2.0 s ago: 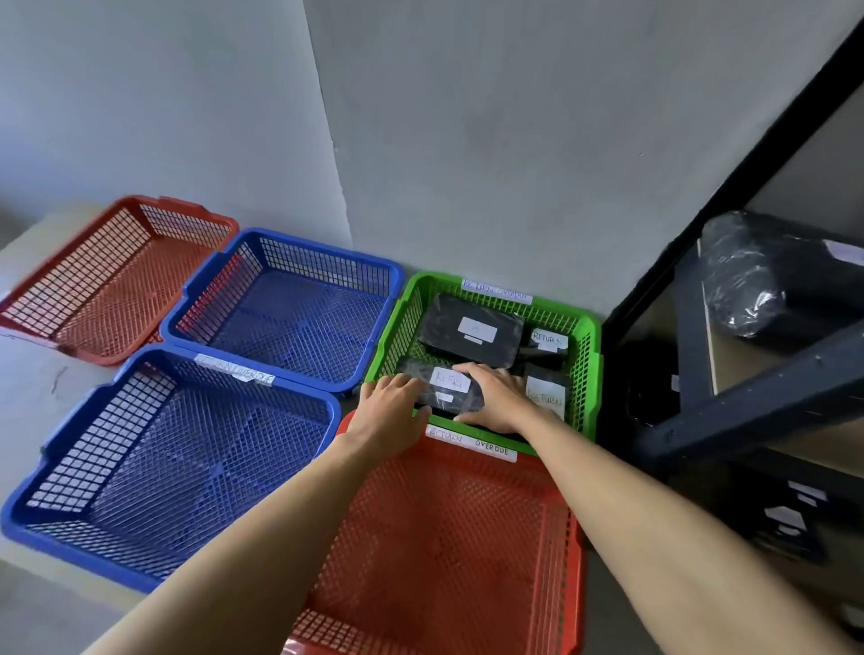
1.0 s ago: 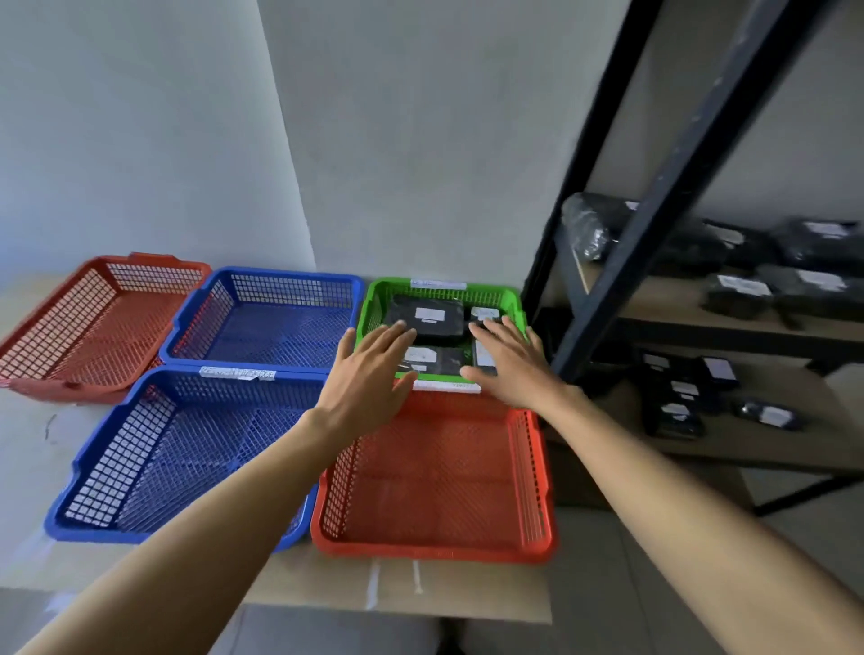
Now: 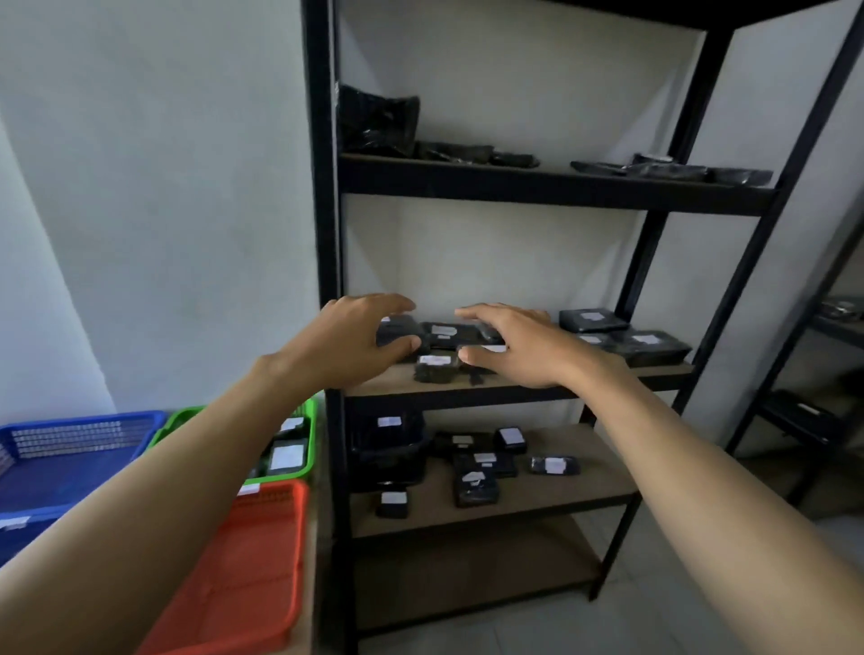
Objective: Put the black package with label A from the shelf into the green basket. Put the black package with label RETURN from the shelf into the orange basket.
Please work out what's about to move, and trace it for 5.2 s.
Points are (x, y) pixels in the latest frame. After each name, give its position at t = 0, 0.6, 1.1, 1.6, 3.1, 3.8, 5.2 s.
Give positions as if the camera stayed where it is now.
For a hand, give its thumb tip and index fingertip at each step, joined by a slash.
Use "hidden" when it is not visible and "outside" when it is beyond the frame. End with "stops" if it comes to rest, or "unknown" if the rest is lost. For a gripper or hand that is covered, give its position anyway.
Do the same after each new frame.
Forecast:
slim black RETURN package: (668, 172) (668, 172) (668, 172) (662, 176) (547, 275) (330, 447) (244, 528)
left hand: (418, 336)/(415, 302) (581, 227)/(567, 207) (637, 178)/(624, 168) (662, 162)/(628, 160) (501, 286)/(491, 267) (281, 472)/(269, 455) (217, 518)/(220, 510)
right hand: (458, 349)/(453, 304) (610, 254)/(604, 223) (676, 206)/(670, 188) (693, 167)/(680, 170) (573, 294)/(571, 269) (358, 467)/(360, 434) (276, 517)/(262, 506)

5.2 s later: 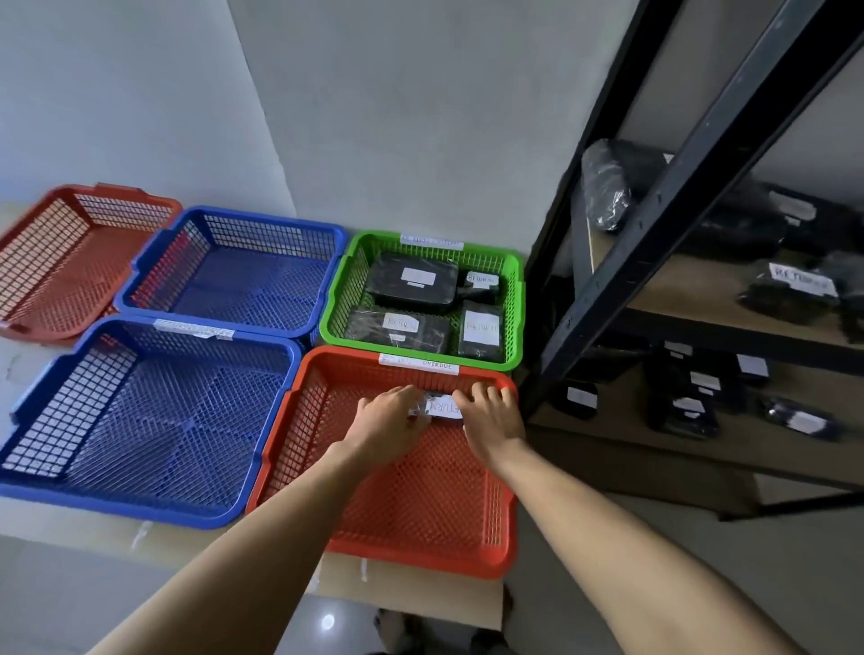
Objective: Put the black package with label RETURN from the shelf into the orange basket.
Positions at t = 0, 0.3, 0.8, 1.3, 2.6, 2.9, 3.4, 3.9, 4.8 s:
slim black RETURN package: (440, 406) (446, 408) (458, 412) stops
left hand: (427, 412)/(427, 396) (429, 413)/(427, 399) (481, 420)/(477, 389) outside unknown
right hand: (480, 412)/(462, 391) (465, 423)/(465, 396) (560, 443)/(559, 386) outside unknown

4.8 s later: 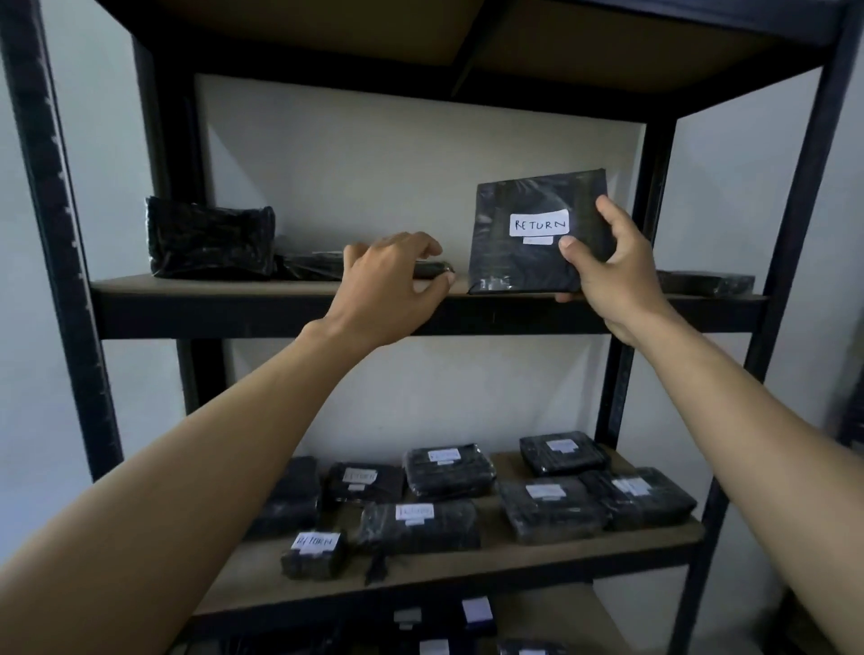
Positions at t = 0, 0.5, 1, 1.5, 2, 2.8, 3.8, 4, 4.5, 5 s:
flat square black RETURN package: (539, 232) (424, 441) outside outside outside outside outside outside outside outside
left hand: (449, 266)/(437, 243) (288, 548)/(280, 480) outside outside outside outside outside outside outside outside
right hand: (566, 239)/(601, 196) (459, 476)/(499, 406) outside outside outside outside outside outside outside outside

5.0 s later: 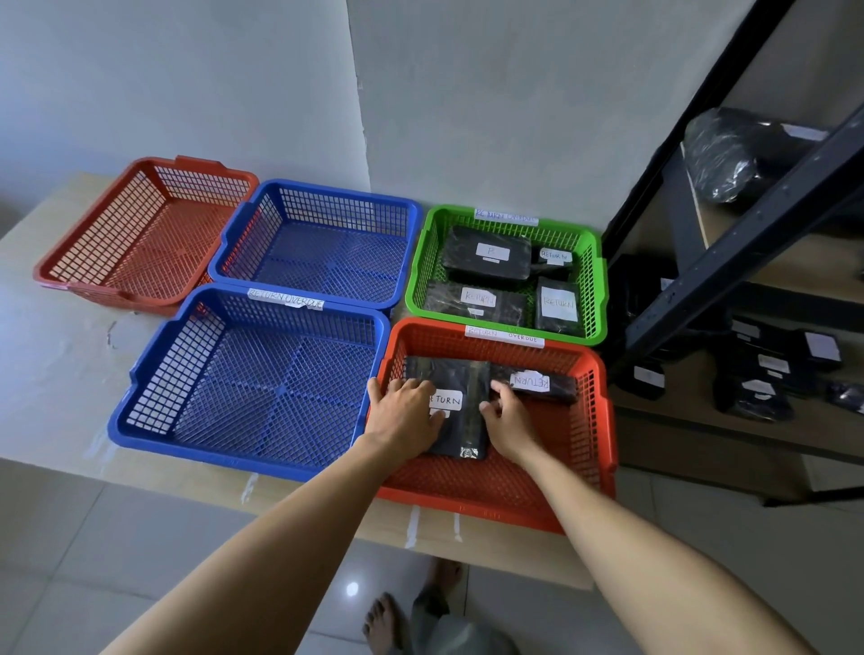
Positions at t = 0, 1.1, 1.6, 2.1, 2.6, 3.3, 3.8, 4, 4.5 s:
slim black RETURN package: (532, 384) (502, 403) (503, 393) (507, 408) stops
left hand: (444, 407)/(434, 389) (440, 394)/(433, 371) (425, 405)/(415, 402) (464, 449)/(462, 428) (708, 498)/(705, 447) unknown
right hand: (481, 404)/(488, 384) (478, 413)/(505, 394) (455, 467)/(465, 401) (507, 455)/(528, 412) (751, 539)/(766, 455) outside unknown

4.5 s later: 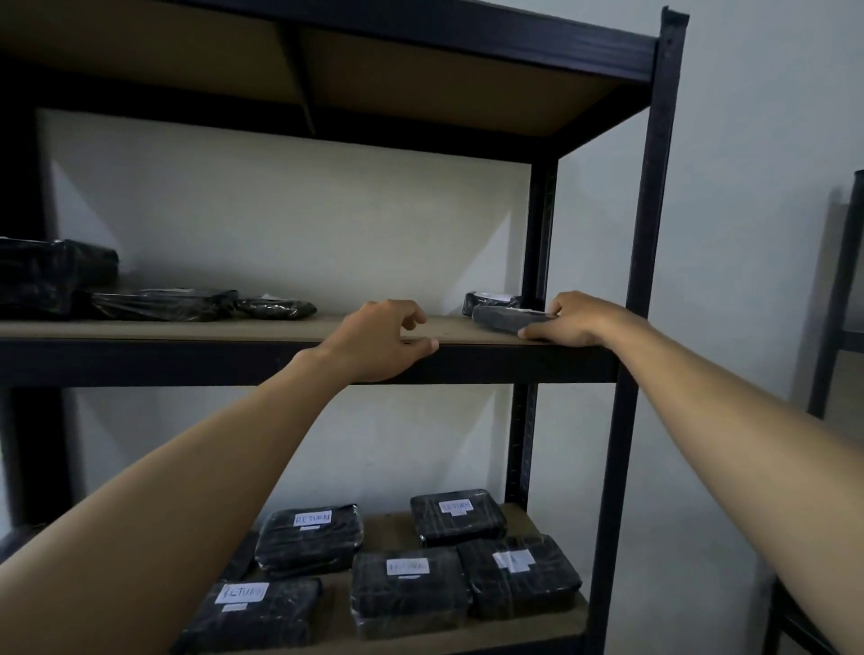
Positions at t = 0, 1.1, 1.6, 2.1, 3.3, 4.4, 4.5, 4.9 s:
long black RETURN package: (520, 319) (401, 380) outside outside outside outside outside outside
left hand: (435, 341)/(423, 322) (346, 386)/(308, 337) outside outside outside outside outside outside
right hand: (516, 331)/(546, 324) (426, 455)/(453, 368) outside/(79, 650) outside outside outside outside outside

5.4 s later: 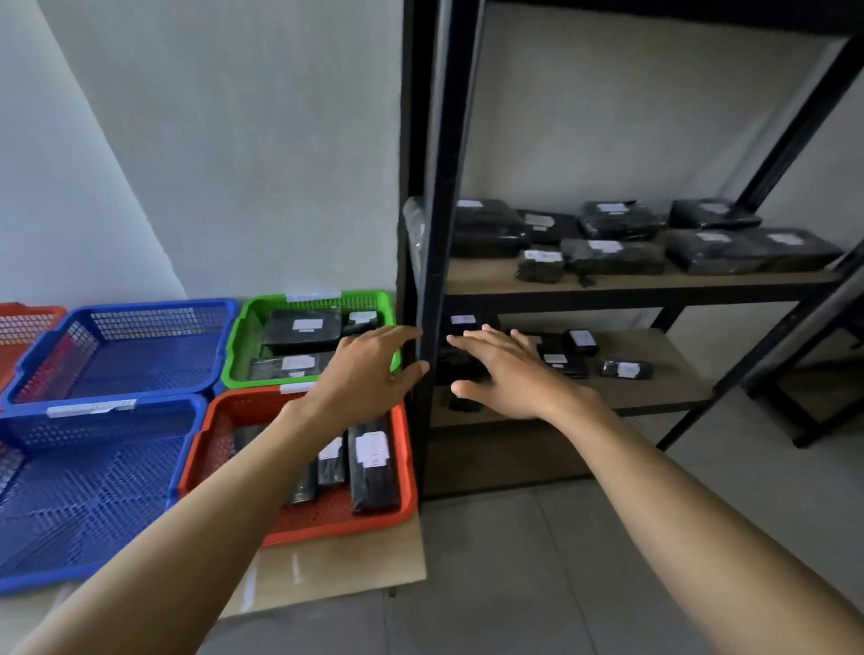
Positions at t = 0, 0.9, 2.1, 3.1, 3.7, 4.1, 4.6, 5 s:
small black box with large RETURN label: outside outside outside outside outside (832, 20) (568, 252) (438, 346)
left hand: (428, 363)/(420, 326) (850, 96)/(831, 56) outside outside outside (802, 92)/(786, 62) (560, 339)/(523, 296) (420, 395)/(391, 373)
right hand: (455, 380)/(449, 330) (848, 126)/(856, 57) outside outside outside outside (620, 284)/(612, 227) (471, 365)/(467, 312)

